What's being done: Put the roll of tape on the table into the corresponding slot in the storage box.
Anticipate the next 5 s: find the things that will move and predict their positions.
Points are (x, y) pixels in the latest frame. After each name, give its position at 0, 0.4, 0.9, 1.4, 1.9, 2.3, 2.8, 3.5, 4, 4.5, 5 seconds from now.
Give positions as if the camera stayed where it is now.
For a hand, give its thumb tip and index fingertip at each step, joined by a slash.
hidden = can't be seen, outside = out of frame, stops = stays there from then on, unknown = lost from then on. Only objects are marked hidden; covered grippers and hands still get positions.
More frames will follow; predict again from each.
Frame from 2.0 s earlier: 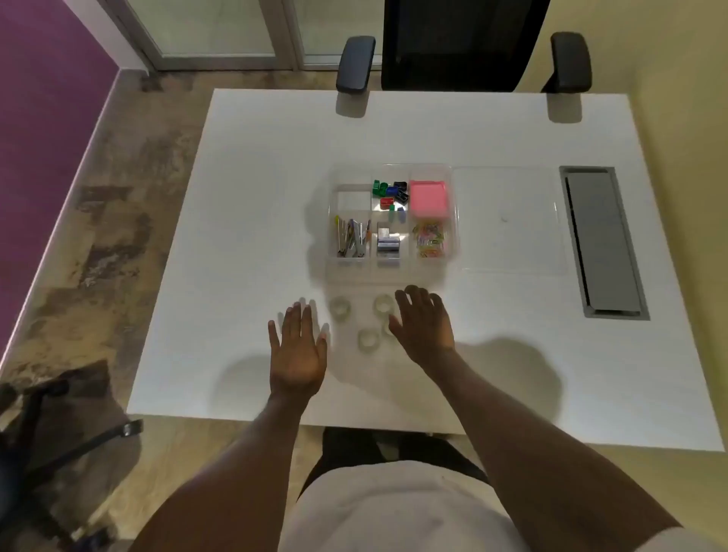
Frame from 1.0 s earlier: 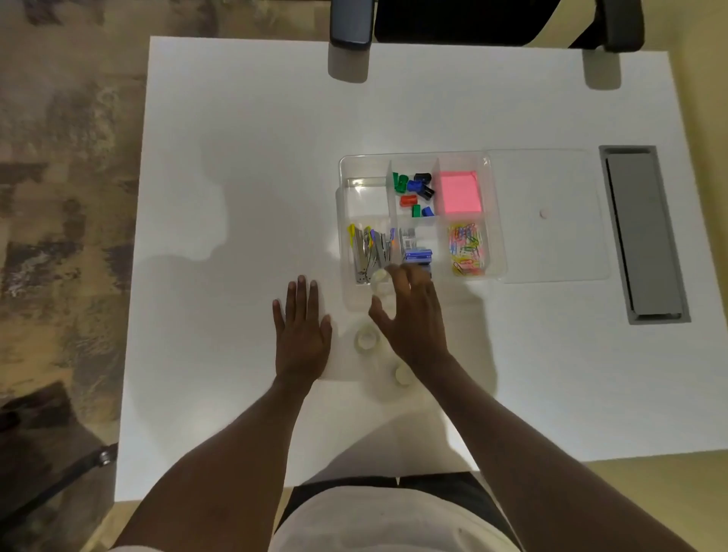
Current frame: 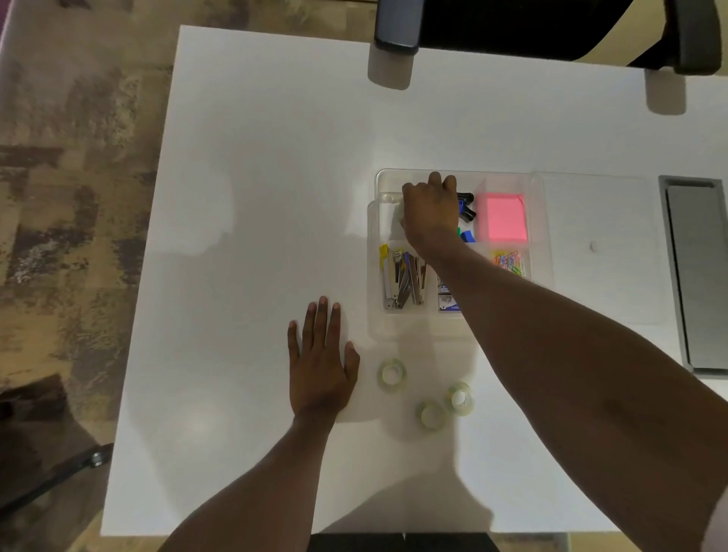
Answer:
clear tape roll: (403, 213) (405, 210) (415, 202) stops
clear tape roll: (392, 373) (392, 373) (392, 373) (391, 351) (413, 211) (390, 215) (390, 213) (395, 219) stops
clear tape roll: (460, 398) (460, 398) (460, 398) (460, 398) (460, 398) (460, 398) (460, 398) (461, 400) (462, 401) (448, 336) (410, 204)
right hand: (416, 215)/(416, 205) (413, 210)/(417, 204) (376, 373)/(391, 351) (379, 363)/(397, 333) (407, 228)/(414, 198) (389, 225)/(395, 200) (397, 222)/(396, 193) (439, 354)/(441, 352) (460, 427)/(472, 383) (438, 343)/(457, 314) (410, 210)/(421, 189)

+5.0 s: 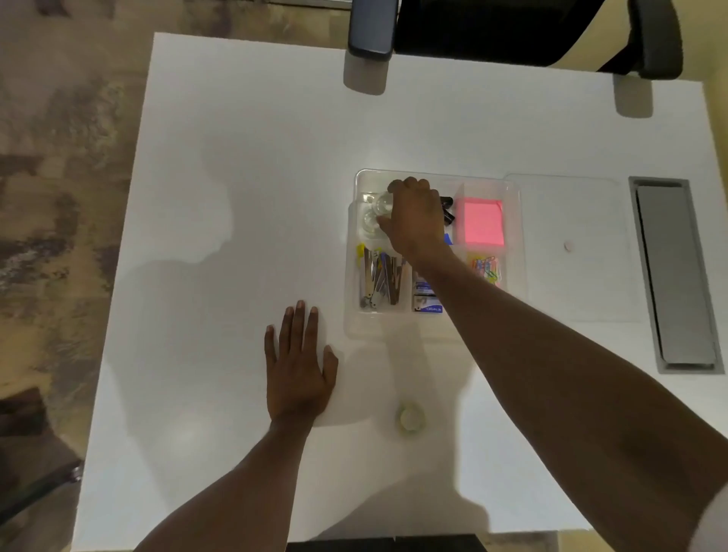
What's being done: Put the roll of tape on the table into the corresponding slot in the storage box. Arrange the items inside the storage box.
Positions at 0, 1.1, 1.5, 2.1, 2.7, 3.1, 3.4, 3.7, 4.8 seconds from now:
clear tape roll: (411, 418) (409, 417) (409, 417) (399, 335) (389, 218) (384, 222) (385, 220) (386, 222) (393, 213)
left hand: (323, 347)/(307, 310) (322, 345)/(306, 308) (322, 347)/(306, 309) (323, 347)/(307, 310) (322, 346)/(306, 309) (323, 346)/(307, 309) (323, 346)/(307, 309) (323, 349)/(307, 310) (372, 226)/(376, 209)
right hand: (384, 213)/(395, 192) (403, 384)/(407, 369) (398, 437)/(419, 399) (384, 342)/(405, 313) (383, 221)/(401, 202) (381, 224)/(399, 202) (383, 220)/(397, 199) (419, 238)/(415, 226) (409, 212)/(405, 195)

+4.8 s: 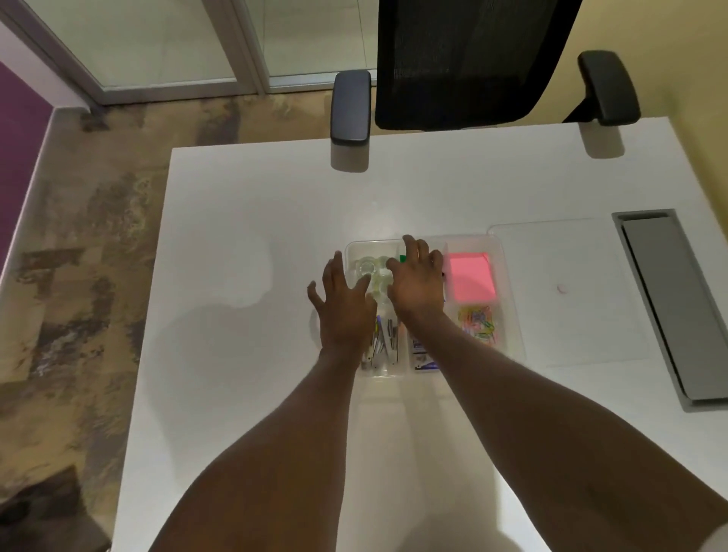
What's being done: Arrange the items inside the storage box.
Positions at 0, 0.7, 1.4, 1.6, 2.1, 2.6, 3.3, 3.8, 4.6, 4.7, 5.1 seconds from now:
clear tape roll: (366, 267) (376, 270) (379, 267) (379, 267) (381, 268) stops
clear tape roll: (383, 280) hidden hidden hidden hidden (389, 290) (388, 293) stops
left hand: (365, 295)/(367, 278) (364, 287)/(366, 278) (379, 293)/(369, 291) (382, 290)/(370, 294) (365, 291)/(356, 287) (381, 288)/(368, 297) (371, 296)/(369, 300) (373, 297)/(373, 296) (361, 322)/(352, 292) (361, 330)/(350, 300) (363, 355)/(344, 335)
right hand: (398, 277)/(393, 262) (396, 277)/(396, 268) (399, 270)/(401, 262) (397, 273)/(400, 264) (404, 270)/(399, 261) (412, 277)/(406, 270) (384, 279)/(374, 272) (416, 266)/(405, 254) (501, 306)/(508, 281) (510, 316)/(522, 289) (510, 348)/(521, 323)

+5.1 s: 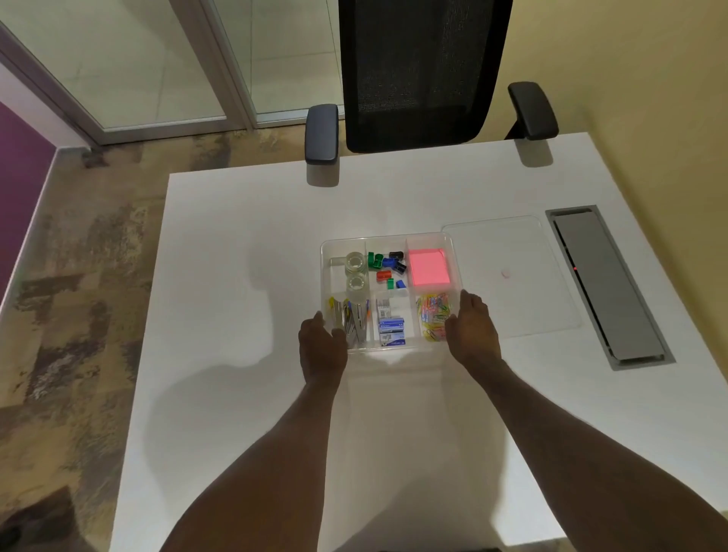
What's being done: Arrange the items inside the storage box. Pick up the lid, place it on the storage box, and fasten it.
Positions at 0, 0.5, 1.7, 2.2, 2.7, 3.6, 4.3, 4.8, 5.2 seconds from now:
clear plastic lid: (506, 274) (506, 274) (506, 274) (503, 275) (500, 278) (509, 243) (427, 224) (405, 281) (389, 304)
left hand: (335, 332)/(319, 318) (331, 340)/(314, 326) (505, 309)/(494, 281) (492, 305)/(467, 277) (487, 297)/(463, 278) (455, 251)/(440, 255) (324, 228)/(337, 233) (325, 293)/(320, 277) (323, 311)/(315, 304)
right hand: (457, 318)/(466, 298) (450, 327)/(458, 307) (556, 294)/(565, 277) (557, 288)/(568, 269) (559, 277)/(563, 271) (590, 241)/(590, 235) (519, 244)/(513, 234) (482, 277)/(490, 261) (459, 291)/(464, 281)

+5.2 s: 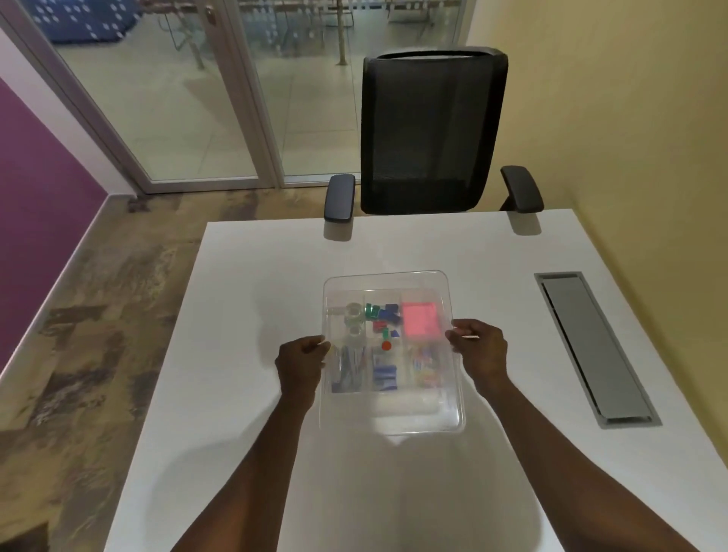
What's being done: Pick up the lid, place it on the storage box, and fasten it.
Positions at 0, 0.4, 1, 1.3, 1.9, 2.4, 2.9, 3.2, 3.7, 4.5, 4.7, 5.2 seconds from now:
clear plastic lid: (387, 345) (384, 349) (395, 333) (395, 325) (388, 333) stops
left hand: (328, 346)/(321, 340) (330, 349)/(327, 349) (343, 355)/(344, 357) (382, 384)/(379, 382) (398, 387)/(396, 389) (326, 338)/(311, 328) (323, 309)/(321, 306) (326, 298)/(322, 295) (331, 283)/(326, 298) (325, 294)/(325, 311) (323, 313)/(324, 328) (325, 345)/(322, 370)
right hand: (448, 336)/(453, 328) (440, 337)/(442, 331) (441, 308)/(442, 298) (405, 285)/(401, 270) (382, 311)/(371, 285) (440, 304)/(449, 290) (452, 320)/(451, 322) (447, 314)/(451, 315) (438, 278)/(441, 297) (443, 287)/(441, 307) (447, 308)/(446, 327) (458, 347)/(447, 370)

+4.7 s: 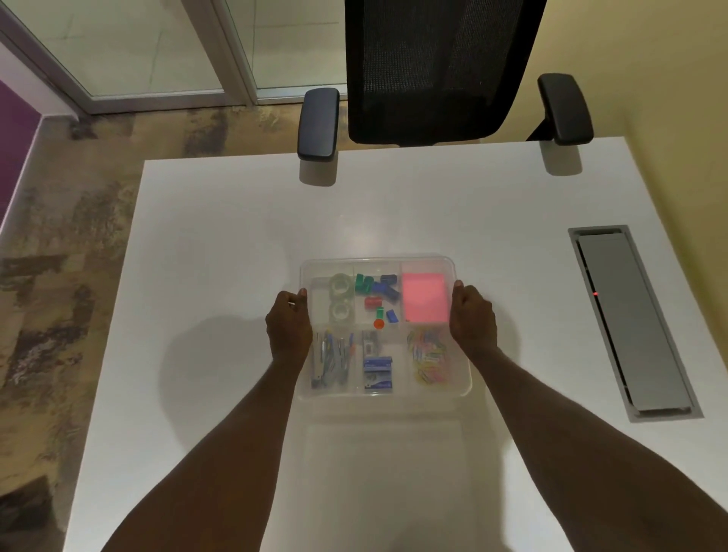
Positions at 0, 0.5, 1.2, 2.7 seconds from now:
left hand: (299, 291)/(301, 309) (302, 336)/(300, 367) (301, 337)/(305, 366) (308, 321)/(305, 330)
right hand: (460, 282)/(456, 306) (472, 337)/(455, 360) (468, 332)/(451, 360) (453, 312)/(447, 324)

